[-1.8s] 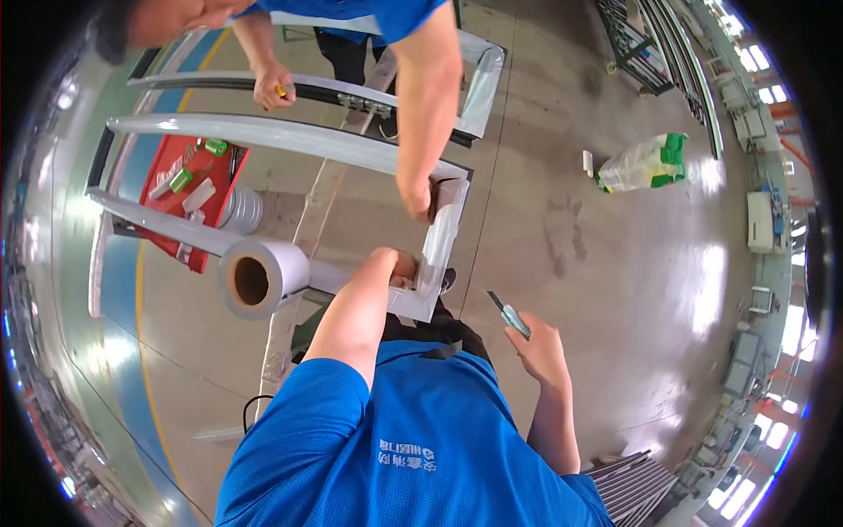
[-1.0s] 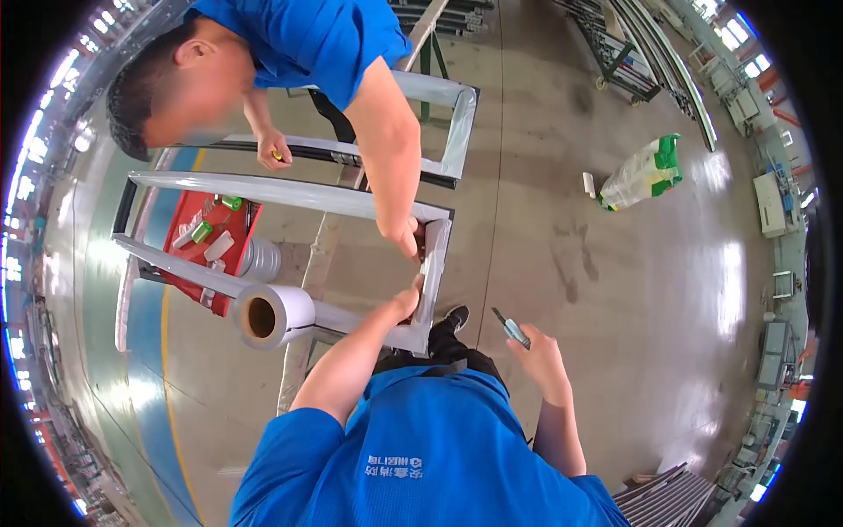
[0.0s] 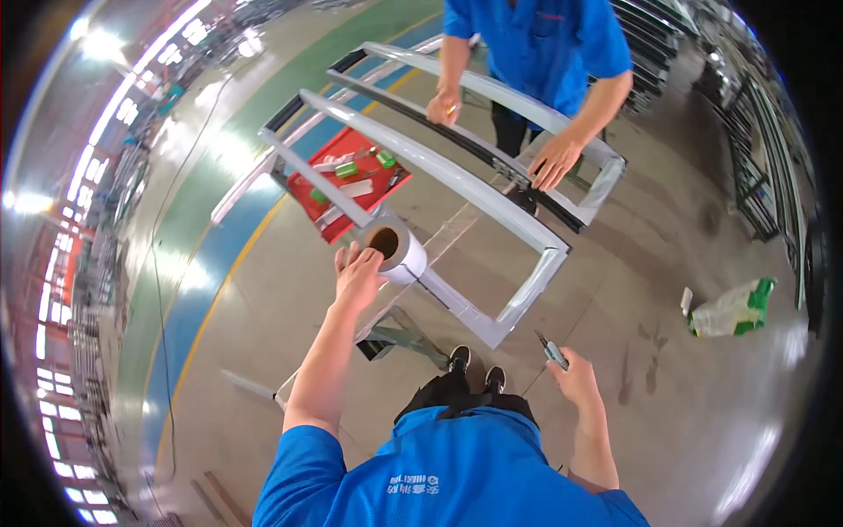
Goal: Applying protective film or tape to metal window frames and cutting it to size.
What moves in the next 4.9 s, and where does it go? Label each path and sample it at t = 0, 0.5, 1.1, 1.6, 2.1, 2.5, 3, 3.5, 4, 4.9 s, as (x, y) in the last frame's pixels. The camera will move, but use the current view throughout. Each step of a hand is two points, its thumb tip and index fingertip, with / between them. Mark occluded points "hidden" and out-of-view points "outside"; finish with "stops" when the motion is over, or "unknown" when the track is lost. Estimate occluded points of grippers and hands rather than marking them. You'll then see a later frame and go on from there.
roll of grey protective film: (394, 250) (322, 432) (272, 490) (209, 415) (193, 342) (179, 269) (182, 216) (203, 168) (227, 136) (285, 89)
light blue utility knife: (553, 352) (427, 369) (272, 422) (210, 371) (192, 316) (193, 255) (194, 207) (207, 166) (223, 142) (279, 93)
left hand: (384, 280)/(378, 261) (307, 437)/(307, 435) (262, 497)/(270, 499) (198, 419)/(208, 422) (180, 343)/(191, 346) (169, 268)/(178, 270) (174, 215)/(181, 218) (198, 165)/(204, 166) (221, 133)/(230, 133) (275, 89)/(287, 89)
right hand: (550, 365)/(556, 357) (422, 372)/(428, 370) (269, 425)/(276, 423) (208, 374)/(214, 376) (186, 323)/(193, 324) (186, 260)/(190, 262) (188, 209)/(192, 212) (203, 166)/(205, 169) (222, 140)/(225, 141) (277, 92)/(280, 95)

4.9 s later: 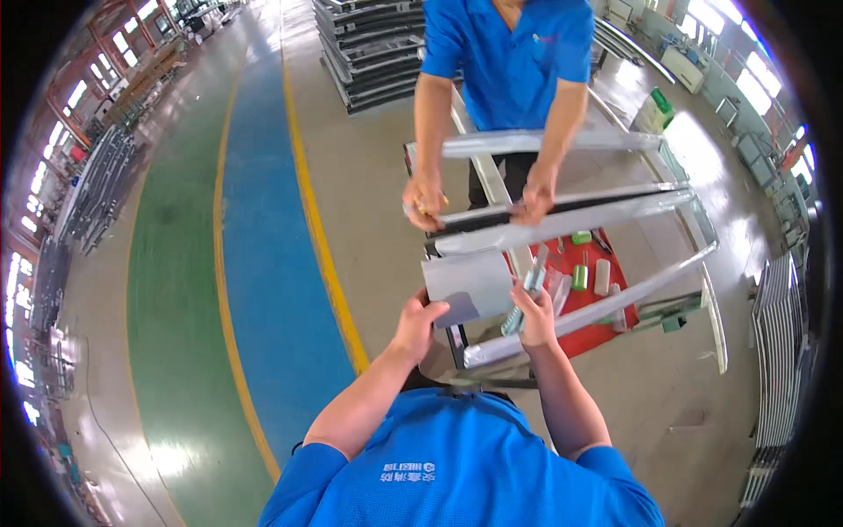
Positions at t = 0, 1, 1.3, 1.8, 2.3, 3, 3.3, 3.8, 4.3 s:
roll of grey protective film: (468, 287) (442, 254) (437, 253) (433, 235) (436, 245) (473, 277) (470, 280) (476, 331) (499, 376)
light blue utility knife: (529, 287) (493, 258) (487, 254) (483, 246) (483, 253) (522, 264) (518, 266) (530, 308) (553, 360)
left hand: (445, 309)/(449, 291) (422, 252)/(422, 253) (416, 246)/(415, 255) (408, 218)/(405, 231) (414, 230)/(415, 244) (455, 279)/(453, 283) (452, 280)/(449, 287) (459, 331)/(464, 338) (477, 375)/(485, 382)
right hand: (517, 291)/(515, 292) (482, 256)/(482, 255) (477, 249)/(477, 252) (475, 241)/(473, 242) (473, 249)/(474, 251) (507, 269)/(511, 273) (503, 272)/(507, 275) (511, 322)/(516, 321) (537, 364)/(542, 365)

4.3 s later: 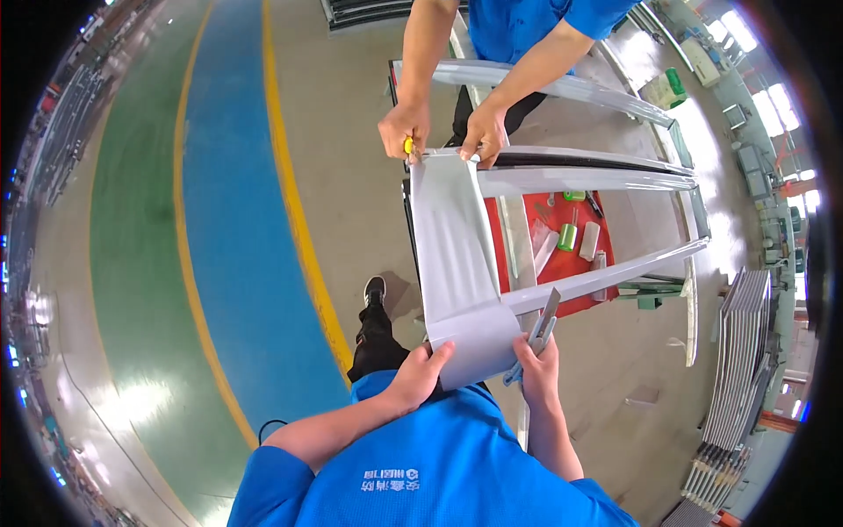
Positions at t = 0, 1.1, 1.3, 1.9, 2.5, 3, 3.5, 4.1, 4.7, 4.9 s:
roll of grey protective film: (474, 345) (470, 355) (471, 355) (468, 352) (465, 353) (468, 350) (456, 361) (401, 357) (567, 413) (583, 437)
light blue utility knife: (537, 335) (531, 341) (522, 339) (515, 330) (451, 336) (515, 320) (514, 337) (513, 331) (555, 271) (502, 291)
left hand: (449, 344)/(456, 347) (440, 340)/(450, 349) (438, 334)/(449, 349) (445, 334)/(436, 354) (449, 342)/(441, 351) (448, 341)/(439, 351) (441, 340)/(423, 351) (391, 339)/(377, 346) (545, 450)/(552, 436) (548, 471)/(558, 462)
right hand: (519, 337)/(523, 337) (514, 350)/(515, 346) (507, 350)/(509, 343) (507, 343)/(517, 332) (469, 342)/(472, 332) (540, 321)/(535, 313) (516, 347)/(525, 337) (531, 337)/(530, 330) (552, 289)/(563, 276) (499, 310)/(511, 302)

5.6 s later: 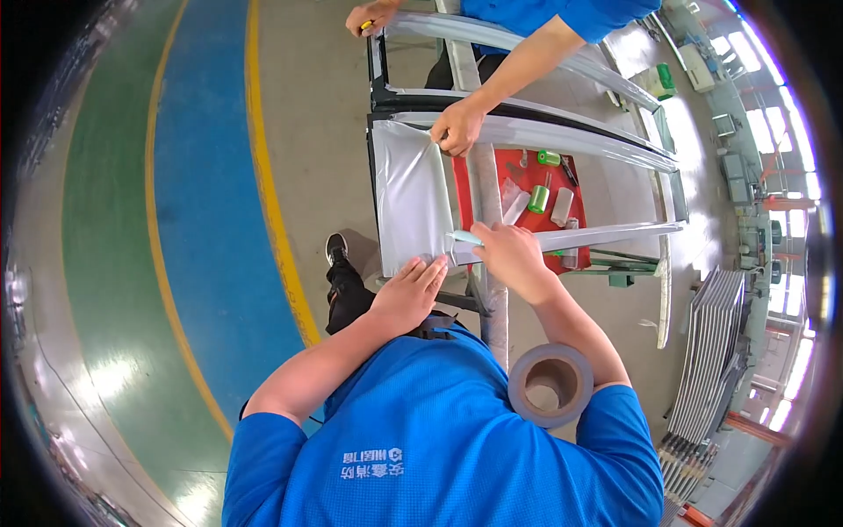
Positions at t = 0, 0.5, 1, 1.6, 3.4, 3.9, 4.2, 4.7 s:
roll of grey protective film: (551, 385) (545, 380) (544, 378) (553, 391) (556, 393) (548, 377) (538, 374) (453, 357)
light blue utility knife: (465, 237) (479, 245) (442, 249) (492, 231) (496, 243) (474, 237) (469, 229) (415, 174)
left hand: (433, 299)/(444, 267) (421, 297)/(421, 278) (425, 296)/(422, 282) (369, 242)/(371, 246) (372, 253)/(384, 253) (390, 229)/(372, 240) (389, 201)/(367, 175) (411, 154)/(418, 119)
right hand: (478, 248)/(485, 235) (504, 249)/(499, 242) (462, 251)/(455, 242) (503, 245)/(505, 228) (500, 256)/(502, 238) (482, 258)/(482, 237) (474, 249)/(474, 231) (414, 199)/(424, 183)

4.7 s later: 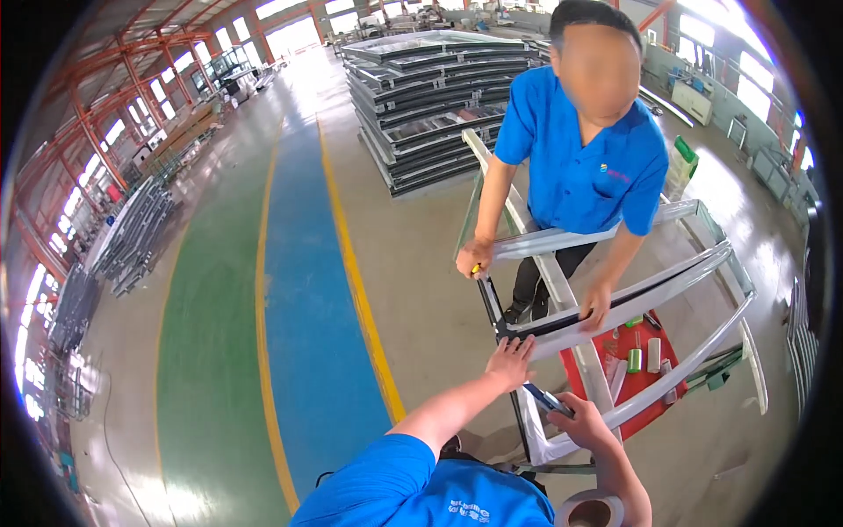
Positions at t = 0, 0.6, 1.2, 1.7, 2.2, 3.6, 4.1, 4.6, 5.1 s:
roll of grey protective film: (590, 511) (572, 481) (554, 447) (495, 388) (476, 297) (507, 293) (504, 288) (504, 301) (491, 303)
light blue utility knife: (548, 401) (536, 346) (504, 317) (540, 306) (538, 327) (553, 295) (548, 296) (548, 306) (530, 311)
left hand: (534, 372)/(532, 341) (525, 375)/(522, 347) (547, 434)/(543, 422) (463, 374)/(476, 379) (443, 304)/(457, 308) (486, 295)/(484, 298) (485, 289)/(481, 291) (486, 297)/(479, 303) (471, 301)/(473, 308)
right hand: (551, 419)/(555, 404) (536, 366)/(539, 356) (501, 328)/(505, 322) (536, 288)/(537, 301) (520, 326)/(528, 323) (531, 298)/(542, 302) (530, 295)/(541, 301) (528, 307)/(537, 307) (512, 313)/(517, 316)

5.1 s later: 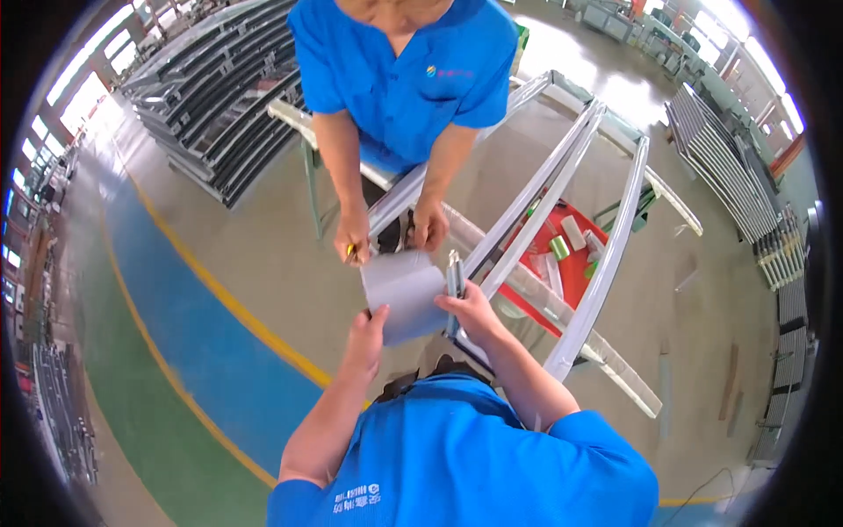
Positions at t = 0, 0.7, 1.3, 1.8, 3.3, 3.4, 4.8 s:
roll of grey protective film: (404, 296) (482, 329) (495, 318) (499, 316) (498, 312) (499, 313) (491, 314)
light blue utility knife: (454, 285) (528, 296) (519, 272) (511, 267) (441, 270) (447, 262) (465, 276)
left hand: (382, 307)/(386, 307) (452, 334)/(472, 337) (462, 317)/(483, 326) (466, 311)/(487, 324) (467, 307)/(487, 318) (467, 307)/(487, 320) (479, 310)/(489, 311)
right hand: (437, 298)/(442, 297) (507, 310)/(515, 305) (509, 292)/(514, 280) (504, 285)/(514, 274) (456, 288)/(451, 278) (461, 277)/(456, 265) (483, 273)/(465, 269)

